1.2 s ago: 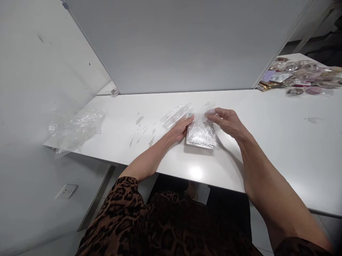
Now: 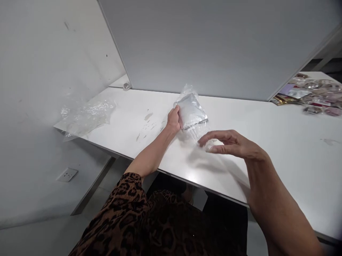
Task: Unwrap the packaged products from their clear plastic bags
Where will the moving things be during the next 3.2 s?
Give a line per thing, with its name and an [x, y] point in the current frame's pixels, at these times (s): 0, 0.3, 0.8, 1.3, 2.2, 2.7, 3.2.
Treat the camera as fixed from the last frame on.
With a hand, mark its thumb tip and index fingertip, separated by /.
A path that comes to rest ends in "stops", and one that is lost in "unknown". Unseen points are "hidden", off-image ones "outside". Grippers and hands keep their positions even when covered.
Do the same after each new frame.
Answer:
green and silver foil pouches: [191, 112] [191, 110] [203, 121] [209, 128] [214, 111] [220, 124] hidden
large clear plastic bag: [192, 119] [195, 131] [205, 142] [220, 150] [221, 137] [226, 148] [241, 163]
left hand: [179, 104]/[180, 106] [180, 102]/[184, 103] [195, 112]/[201, 112] [195, 108]/[213, 120] [204, 123]/[202, 113] [214, 127]/[214, 125] unknown
right hand: [210, 151]/[202, 145] [253, 106]/[233, 117] [217, 114]/[219, 122] [241, 104]/[240, 116] [265, 103]/[253, 109] [241, 113]/[247, 117] [238, 105]/[243, 108]

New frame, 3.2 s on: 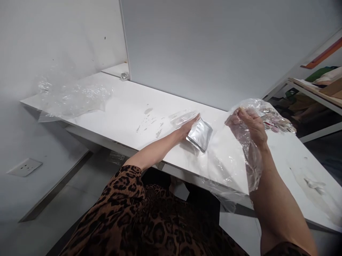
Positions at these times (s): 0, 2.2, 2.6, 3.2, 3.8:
green and silver foil pouches: hidden hidden [217, 147] [230, 144] [230, 144]
large clear plastic bag: [238, 151] [106, 62] [87, 99] [82, 94] [82, 94]

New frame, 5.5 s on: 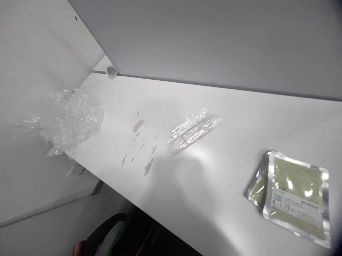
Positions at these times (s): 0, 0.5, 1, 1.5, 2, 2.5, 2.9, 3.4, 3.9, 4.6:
small clear plastic bag: [193, 131] [193, 131] [193, 131] [190, 132] [191, 136] [182, 128] [175, 123] [167, 121] [168, 123] [148, 167]
flat red and white box: hidden hidden hidden hidden [205, 135] [200, 140] [199, 139] [188, 138] [215, 132] [240, 138]

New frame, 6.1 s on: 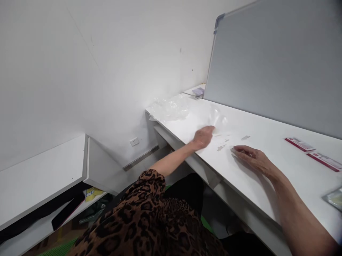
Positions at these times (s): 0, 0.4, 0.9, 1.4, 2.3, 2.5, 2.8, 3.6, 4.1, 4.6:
green and silver foil pouches: [335, 198] [335, 198] [335, 198] [335, 198] [335, 198] [335, 198] [335, 198] [335, 198] [335, 198] outside
small clear plastic bag: [218, 119] [167, 98] hidden hidden hidden hidden hidden hidden hidden hidden
bunch of crumpled clear plastic bags: [170, 108] [170, 106] [169, 107] [204, 133] [208, 133] [201, 127] [131, 80] [194, 81] stops
left hand: [205, 129]/[210, 123] [179, 112]/[171, 105] [170, 112]/[169, 113] [199, 136]/[196, 136] [201, 153]/[189, 131] [187, 138]/[180, 125] [148, 113]/[126, 102] [231, 141]/[235, 140] [325, 181]/[318, 176] outside
right hand: [235, 151]/[234, 149] [235, 152]/[233, 150] [235, 153]/[233, 151] [209, 147]/[200, 132] [201, 138]/[203, 135] [199, 143]/[204, 134] [227, 175]/[236, 160] [237, 183]/[234, 170] outside outside

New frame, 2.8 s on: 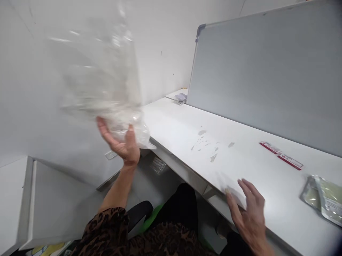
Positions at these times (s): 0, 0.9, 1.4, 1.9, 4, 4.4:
green and silver foil pouches: [326, 200] [326, 200] [326, 200] outside hidden hidden
bunch of crumpled clear plastic bags: [104, 82] [176, 87] stops
left hand: [134, 129]/[99, 116] [221, 150]/[224, 149] [301, 184]/[292, 178] outside/[320, 177] [341, 210]/outside outside
right hand: [229, 193]/[239, 179] [238, 201]/[236, 188] outside outside unknown

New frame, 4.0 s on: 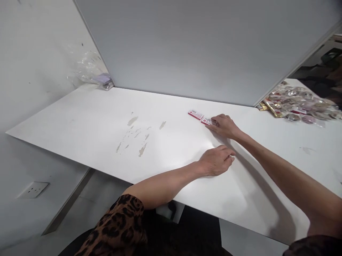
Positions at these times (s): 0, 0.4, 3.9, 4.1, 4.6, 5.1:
purple packet in clear wrap: [103, 79] [103, 79] [103, 79] [103, 79] [106, 82] [113, 96]
left hand: [234, 158]/[236, 157] [236, 159]/[238, 158] [96, 90]/[97, 90] [94, 87]/[95, 90] [102, 83]/[106, 87] [118, 102]/[110, 102]

